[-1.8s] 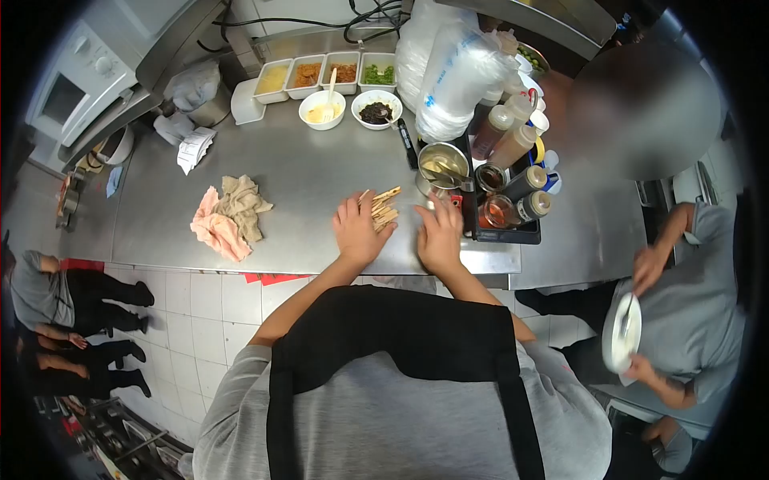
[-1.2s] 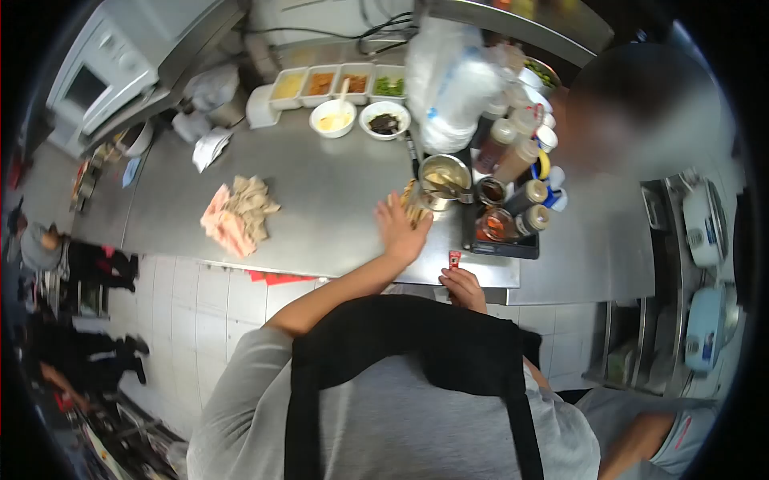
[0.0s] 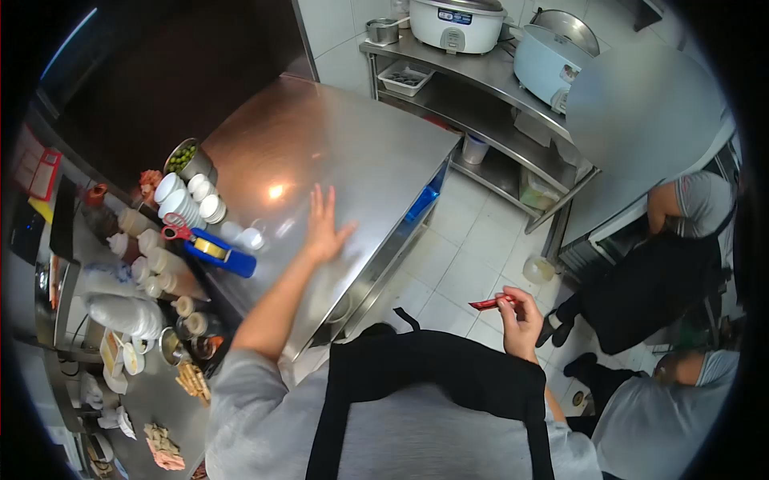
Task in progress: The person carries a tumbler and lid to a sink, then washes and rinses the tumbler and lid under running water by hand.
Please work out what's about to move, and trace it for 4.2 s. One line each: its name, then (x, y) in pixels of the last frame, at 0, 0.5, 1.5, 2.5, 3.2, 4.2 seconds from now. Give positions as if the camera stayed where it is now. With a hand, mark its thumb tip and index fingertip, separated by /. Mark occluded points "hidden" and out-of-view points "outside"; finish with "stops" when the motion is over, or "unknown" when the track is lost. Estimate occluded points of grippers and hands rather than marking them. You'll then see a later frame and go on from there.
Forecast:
pink steel-lined tumbler: hidden hidden hidden outside (457, 180) (259, 473)
round pink tumbler lid: hidden hidden hidden hidden (439, 179) (251, 475)
red coffee sachet: (485, 304) (499, 142) (360, 86) (358, 95) (410, 173) outside
clear plastic bag: hidden hidden (406, 6) outside (447, 172) (262, 469)
left hand: (354, 223)/(329, 187) (491, 153)/(496, 149) (361, 99)/(356, 94) (361, 101)/(352, 94) (444, 173)/(423, 168) (271, 475)/(262, 477)
right hand: (501, 302)/(505, 289) (503, 140)/(502, 131) (388, 11)/(392, 10) outside (435, 158)/(436, 153) (266, 461)/(260, 466)

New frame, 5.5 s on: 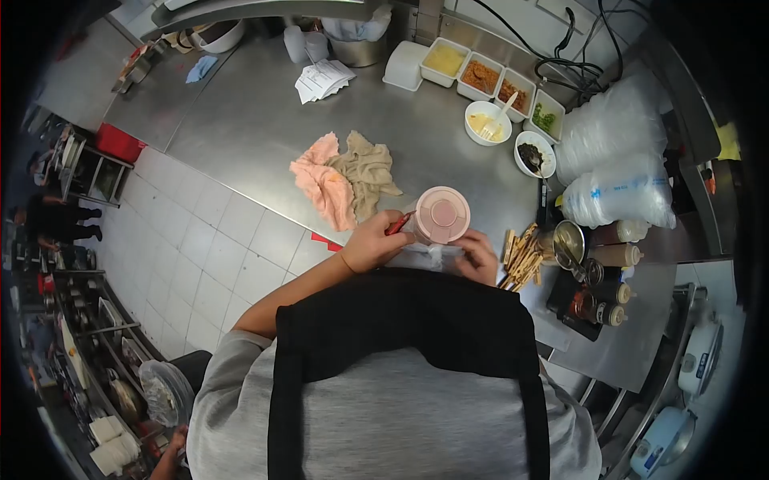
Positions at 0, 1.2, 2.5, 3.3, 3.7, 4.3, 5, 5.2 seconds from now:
pink steel-lined tumbler: (440, 224) (246, 242) (97, 234) (74, 254) (97, 155) (105, 117) (86, 120) (86, 119)
round pink tumbler lid: (442, 214) (254, 217) (92, 223) (73, 247) (96, 147) (104, 111) (87, 117) (87, 116)
red coffee sachet: (399, 223) hidden hidden (114, 325) (113, 261) (103, 216) (99, 179) (96, 158)
clear plastic bag: (435, 252) (262, 322) (144, 383) hidden hidden hidden hidden hidden
left hand: (402, 244)/(412, 239) (259, 344)/(247, 342) (152, 390)/(153, 392) (113, 323)/(113, 319) (118, 266)/(114, 259) (111, 261)/(111, 263) (100, 177)/(102, 178) (95, 173)/(96, 174)
right hand: (457, 258)/(457, 246) (271, 243)/(225, 190) (101, 229)/(84, 223) (78, 254)/(68, 244) (98, 155)/(93, 139) (104, 118)/(103, 104) (87, 124)/(86, 115) (87, 122)/(86, 114)

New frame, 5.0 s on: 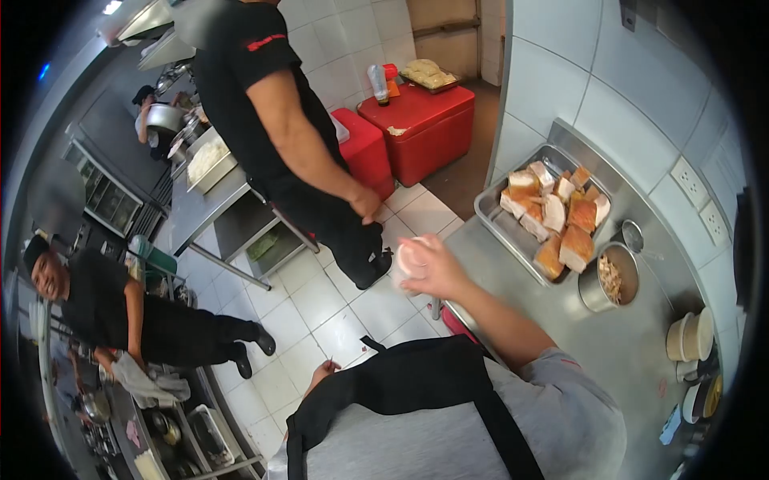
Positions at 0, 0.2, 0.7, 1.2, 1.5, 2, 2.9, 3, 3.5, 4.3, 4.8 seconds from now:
pink steel-lined tumbler: (406, 271) (376, 235) (414, 191) (439, 127) (460, 90) (503, 71) (602, 103) (616, 107) (675, 174) (715, 303) hidden
round pink tumbler lid: (411, 259) (382, 224) (420, 184) (444, 126) (465, 89) (508, 71) (606, 105) (620, 109) (678, 176) (718, 307) hidden
red coffee sachet: (333, 365) (335, 316) (347, 168) hidden hidden hidden hidden hidden (691, 151) hidden hidden
left hand: (336, 361)/(341, 367) (315, 334)/(319, 340) (345, 169)/(346, 174) (413, 143)/(412, 145) (395, 136)/(392, 138) (448, 84)/(445, 88) (562, 99)/(560, 102) (588, 98)/(587, 102) (691, 147)/(691, 158) unknown
right hand: (406, 286)/(404, 240) (377, 246)/(375, 206) (409, 197)/(423, 172) (433, 133)/(449, 118) (456, 95)/(467, 83) (498, 71)/(513, 69) (599, 101)/(612, 108) (615, 104)/(625, 114) (672, 172)/(682, 178) (715, 303)/(721, 314) unknown

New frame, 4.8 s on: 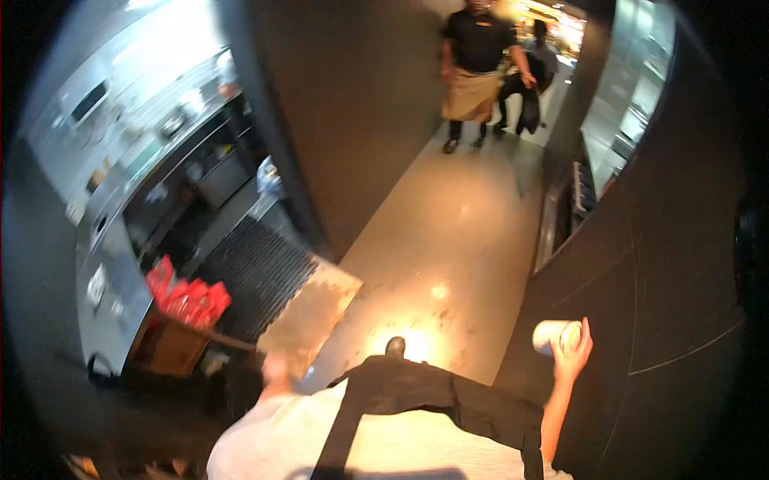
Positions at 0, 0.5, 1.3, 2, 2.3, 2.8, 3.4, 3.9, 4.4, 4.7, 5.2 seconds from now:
pink steel-lined tumbler: (554, 337) (580, 185) (579, 115) (561, 90) (548, 91) (555, 118) (544, 85) (559, 101) (585, 118) (591, 130) (625, 151)
round pink tumbler lid: (571, 337) (593, 188) (583, 115) (565, 89) (550, 90) (556, 117) (547, 85) (561, 102) (587, 119) (603, 131) (627, 151)
red coffee sachet: hidden hidden hidden hidden hidden (501, 78) (521, 81) (534, 83) (578, 104) (599, 117) (619, 133)
left hand: (280, 356)/(279, 355) (395, 179)/(397, 184) (547, 140)/(546, 144) (512, 111)/(509, 115) (485, 123)/(484, 126) (503, 79)/(500, 79) (496, 81)/(494, 81) (534, 83)/(533, 84) (555, 103)/(553, 103) (599, 117)/(599, 118) (598, 128)/(598, 130)
right hand: (553, 343)/(586, 320) (580, 192)/(601, 176) (577, 119)/(585, 110) (562, 93)/(564, 85) (548, 93)/(550, 87) (551, 117)/(558, 118) (543, 85)/(550, 84) (557, 101)/(564, 102) (584, 118)/(590, 120) (592, 130)/(596, 134) (625, 149)/(630, 153)

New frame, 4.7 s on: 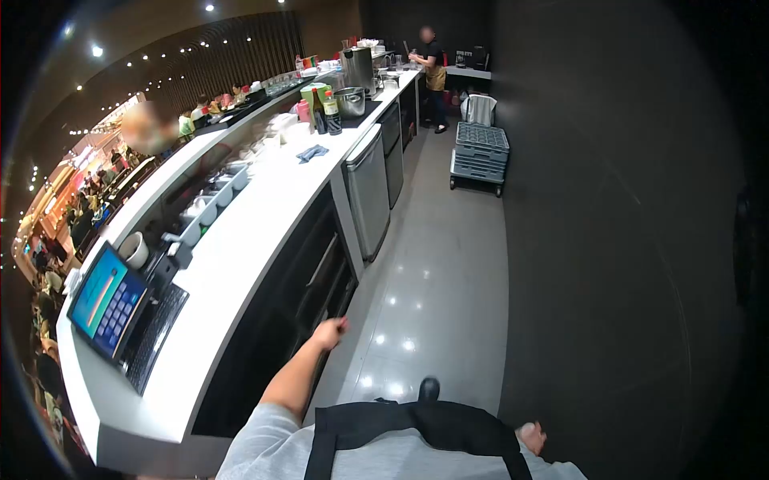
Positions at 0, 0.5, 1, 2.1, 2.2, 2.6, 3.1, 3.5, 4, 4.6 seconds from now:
pink steel-lined tumbler: (523, 437) (504, 264) hidden (502, 150) (501, 145) (499, 128) (496, 109) (481, 97) (444, 80) (437, 72)
round pink tumbler lid: (491, 369) (508, 253) hidden (502, 142) (502, 137) (500, 120) (498, 103) (482, 92) (445, 75) (439, 67)
red coffee sachet: (342, 326) (382, 243) (407, 189) (437, 135) (449, 130) (446, 122) (443, 113) (418, 95) (408, 86) (409, 78)
left hand: (343, 327)/(346, 330) (356, 325)/(357, 328) (405, 184)/(411, 186) (441, 128)/(441, 130) (449, 126)/(452, 126) (459, 130)/(460, 132) (446, 109)/(448, 109) (425, 91)/(424, 91) (411, 82)/(406, 78) (420, 74)/(422, 71)
right hand: (515, 433)/(539, 416) (501, 265)/(514, 250) (510, 236)/(517, 235) (496, 149)/(506, 150) (504, 159)/(513, 161) (507, 143)/(514, 143) (497, 110)/(501, 105) (482, 98)/(486, 93) (444, 80)/(448, 77) (438, 73)/(440, 69)

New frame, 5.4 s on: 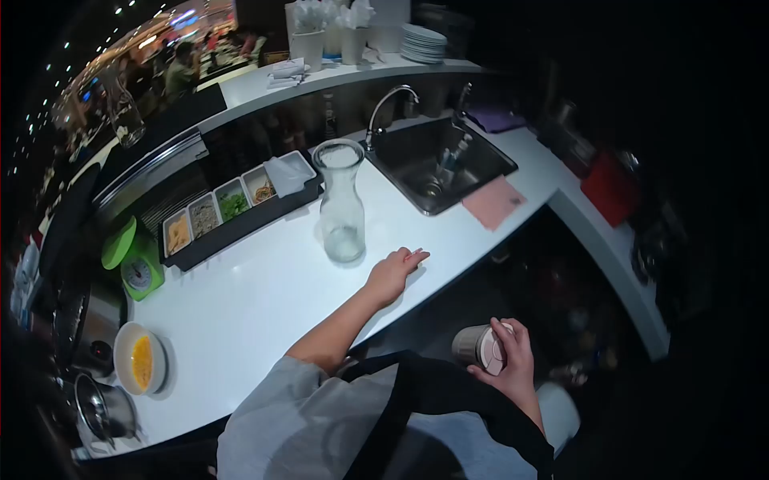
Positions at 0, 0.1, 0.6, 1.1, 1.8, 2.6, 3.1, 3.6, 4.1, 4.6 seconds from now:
pink steel-lined tumbler: (475, 347) (488, 289) (450, 167) (431, 156) (412, 145) (418, 148) (418, 147) (423, 156) (445, 176) (458, 157)
round pink tumbler lid: (491, 350) (505, 290) (458, 147) (440, 200) (432, 204) (432, 204) (432, 204) (432, 204) hidden hidden
red coffee sachet: (416, 254) (408, 231) (391, 214) stops
left hand: (408, 269)/(424, 257) (409, 245)/(420, 226) (457, 188)/(436, 155) (442, 169)/(417, 147) (429, 151)/(396, 141) (429, 155)/(401, 141) (418, 142)/(403, 144) (429, 168)/(410, 142) (449, 165)/(438, 174) (463, 170)/(455, 150)
right hand: (474, 368)/(494, 320) (491, 312)/(504, 262) (460, 152)/(447, 141) (426, 193)/(431, 204) (413, 97)/(404, 106) (431, 136)/(428, 137) (416, 125)/(412, 134) (416, 139)/(419, 148) (444, 136)/(440, 134) (475, 160)/(467, 153)

